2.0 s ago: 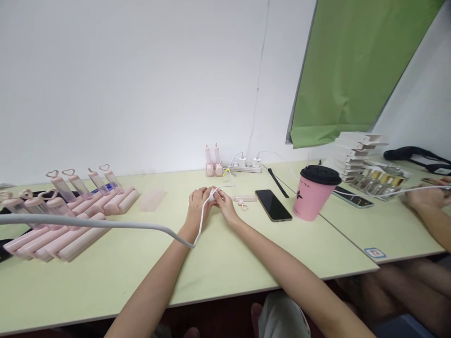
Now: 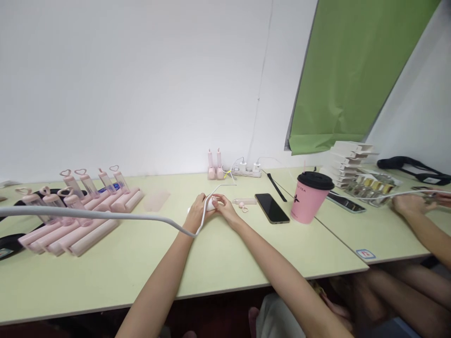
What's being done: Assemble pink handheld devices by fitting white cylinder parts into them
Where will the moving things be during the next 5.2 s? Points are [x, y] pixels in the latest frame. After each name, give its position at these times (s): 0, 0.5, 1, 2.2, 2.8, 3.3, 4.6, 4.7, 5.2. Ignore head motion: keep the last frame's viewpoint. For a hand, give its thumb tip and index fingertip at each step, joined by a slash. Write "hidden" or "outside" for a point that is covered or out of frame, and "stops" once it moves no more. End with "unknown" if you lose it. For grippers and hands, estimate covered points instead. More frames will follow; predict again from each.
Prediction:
white cylinder: [210, 204] [210, 205] [213, 208] [202, 209] [204, 208] [208, 208] stops
left hand: [215, 208]/[213, 196] [215, 209]/[214, 201] [215, 212]/[213, 204] [198, 215]/[191, 206] [198, 216]/[193, 207] [201, 215]/[195, 208] stops
right hand: [212, 200]/[212, 196] [215, 204]/[209, 197] [221, 205]/[214, 198] [251, 186]/[241, 201] [265, 187]/[249, 202] [218, 215]/[217, 202] [219, 215]/[222, 204] [219, 215]/[222, 205] [218, 215]/[217, 199]

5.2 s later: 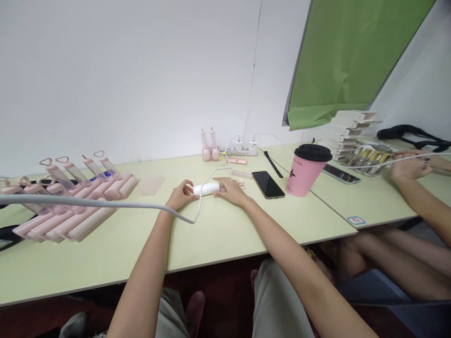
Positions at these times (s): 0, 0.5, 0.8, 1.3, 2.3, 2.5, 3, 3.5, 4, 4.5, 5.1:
white cylinder: [206, 189] [207, 189] [207, 189] [207, 188] [209, 185] [209, 186] [215, 186] [214, 175] [217, 178] [219, 183] [227, 180]
round pink end cap: hidden hidden hidden hidden hidden [227, 187] [227, 187] [228, 179] [222, 172] [220, 175] [232, 170]
round pink end cap: hidden hidden hidden [191, 190] [184, 190] stops
left hand: [199, 197]/[194, 188] [199, 196]/[194, 191] [199, 196]/[195, 187] [199, 195]/[195, 187] [183, 186]/[179, 184] [172, 178]/[171, 180] [215, 192]/[213, 175] [219, 179]/[214, 172] [226, 182]/[218, 169] [223, 183]/[221, 171] [215, 190]/[207, 166]
right hand: [215, 194]/[213, 179] [214, 192]/[212, 182] [215, 192]/[212, 182] [217, 191]/[213, 181] [222, 181]/[218, 174] [236, 172]/[230, 171] [224, 190]/[226, 185] [226, 183]/[229, 177] [224, 173]/[224, 167] [223, 175]/[220, 172] [229, 172]/[233, 168]

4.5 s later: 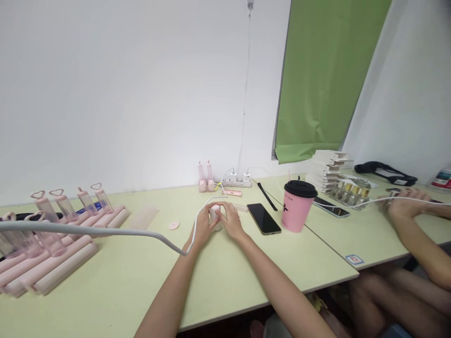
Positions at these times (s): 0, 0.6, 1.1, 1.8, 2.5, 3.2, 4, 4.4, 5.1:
white cylinder: [214, 217] [222, 213] [220, 214] [225, 212] [223, 212] [222, 214] [215, 212] [216, 213] [203, 214]
round pink end cap: [216, 208] [227, 203] hidden hidden hidden hidden hidden hidden hidden
round pink end cap: [174, 224] [174, 224] [191, 220] [219, 211] [215, 215] [192, 211] [206, 208] [210, 212] hidden
left hand: [219, 217]/[216, 205] [210, 224]/[202, 199] [197, 214]/[195, 209] [224, 214]/[217, 207] [223, 212]/[218, 208] [203, 205]/[198, 208] [207, 203]/[207, 206] [209, 206]/[211, 210] [186, 206]/[194, 214]
right hand: [218, 208]/[215, 205] [224, 205]/[228, 201] [227, 205]/[227, 205] [231, 207]/[229, 206] [229, 207]/[225, 205] [229, 207]/[227, 207] [223, 207]/[216, 209] [225, 208]/[220, 208] [209, 218]/[212, 221]

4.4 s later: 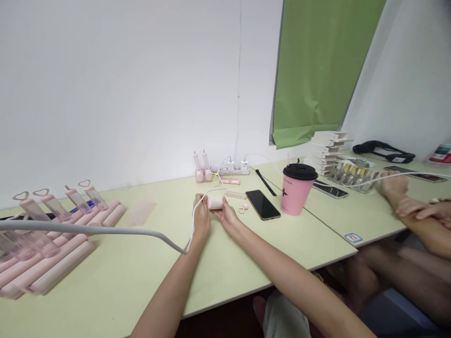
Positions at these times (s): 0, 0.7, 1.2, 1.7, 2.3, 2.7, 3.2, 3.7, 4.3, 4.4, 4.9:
white cylinder: [215, 203] [202, 204] [200, 202] [202, 198] stops
translucent pink tube: [236, 194] [236, 194] [236, 194] [219, 204] [204, 204] [210, 210] [211, 211] [216, 214] [218, 217] [218, 217] [217, 213]
pink heart-shaped topper: [243, 208] [243, 208] hidden hidden hidden [214, 210] [214, 210] [220, 212] hidden hidden hidden
left hand: [206, 196]/[209, 200] [184, 198]/[192, 205] [183, 201]/[181, 204] [204, 204]/[199, 193] [202, 207]/[199, 206] [208, 213]/[207, 211] [207, 214]/[209, 211] [213, 216]/[213, 214] [216, 217]/[213, 218] [217, 217]/[214, 219] [214, 214]/[213, 213]
right hand: [224, 197]/[219, 197] [207, 208]/[211, 211] [231, 197]/[234, 193] [221, 200]/[219, 193] [234, 207]/[239, 204] [217, 212]/[212, 204] [218, 210]/[211, 208] [222, 211]/[223, 212] [225, 215]/[224, 214] [225, 215]/[224, 214] [220, 213]/[220, 212]

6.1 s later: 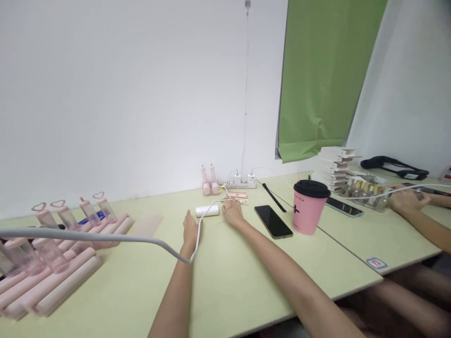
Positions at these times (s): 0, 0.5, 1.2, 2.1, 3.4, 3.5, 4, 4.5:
white cylinder: [207, 210] [207, 210] [207, 210] [212, 216] [223, 211] [223, 213] [229, 210] [223, 211]
translucent pink tube: [239, 201] [250, 213] stops
pink handheld device body: [238, 194] [233, 196] [209, 238] [187, 234] [218, 221] [217, 222] [222, 217] hidden
left hand: [200, 219]/[189, 209] [203, 218]/[199, 205] [187, 213]/[191, 208] [189, 215]/[190, 214] [213, 216]/[211, 208] [216, 216]/[216, 210] [227, 222]/[222, 208] unknown
right hand: [224, 206]/[221, 202] [242, 193]/[238, 191] [218, 223]/[211, 221] [205, 225]/[202, 218] [219, 215]/[222, 207] [219, 216]/[222, 207] [226, 209]/[229, 206] [225, 210]/[226, 203]

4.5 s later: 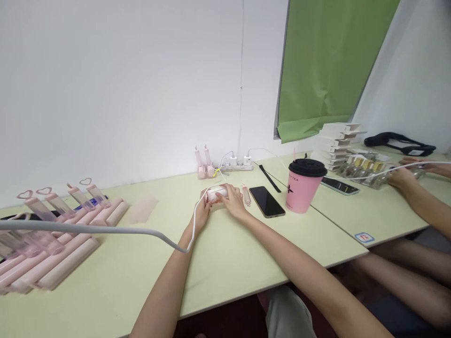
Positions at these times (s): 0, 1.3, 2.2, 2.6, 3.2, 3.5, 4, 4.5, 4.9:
white cylinder: [216, 194] [214, 199] [209, 203] [210, 207] [217, 208] [218, 210] [221, 210] stops
pink handheld device body: hidden [214, 215] [212, 217] [218, 211] [224, 216] [225, 217] [228, 217] stops
right hand: [218, 193]/[220, 187] [217, 191]/[214, 191] [216, 198]/[218, 204] [219, 194]/[217, 193] [221, 191]/[218, 195] [218, 192]/[216, 194] [220, 193]/[217, 197] stops

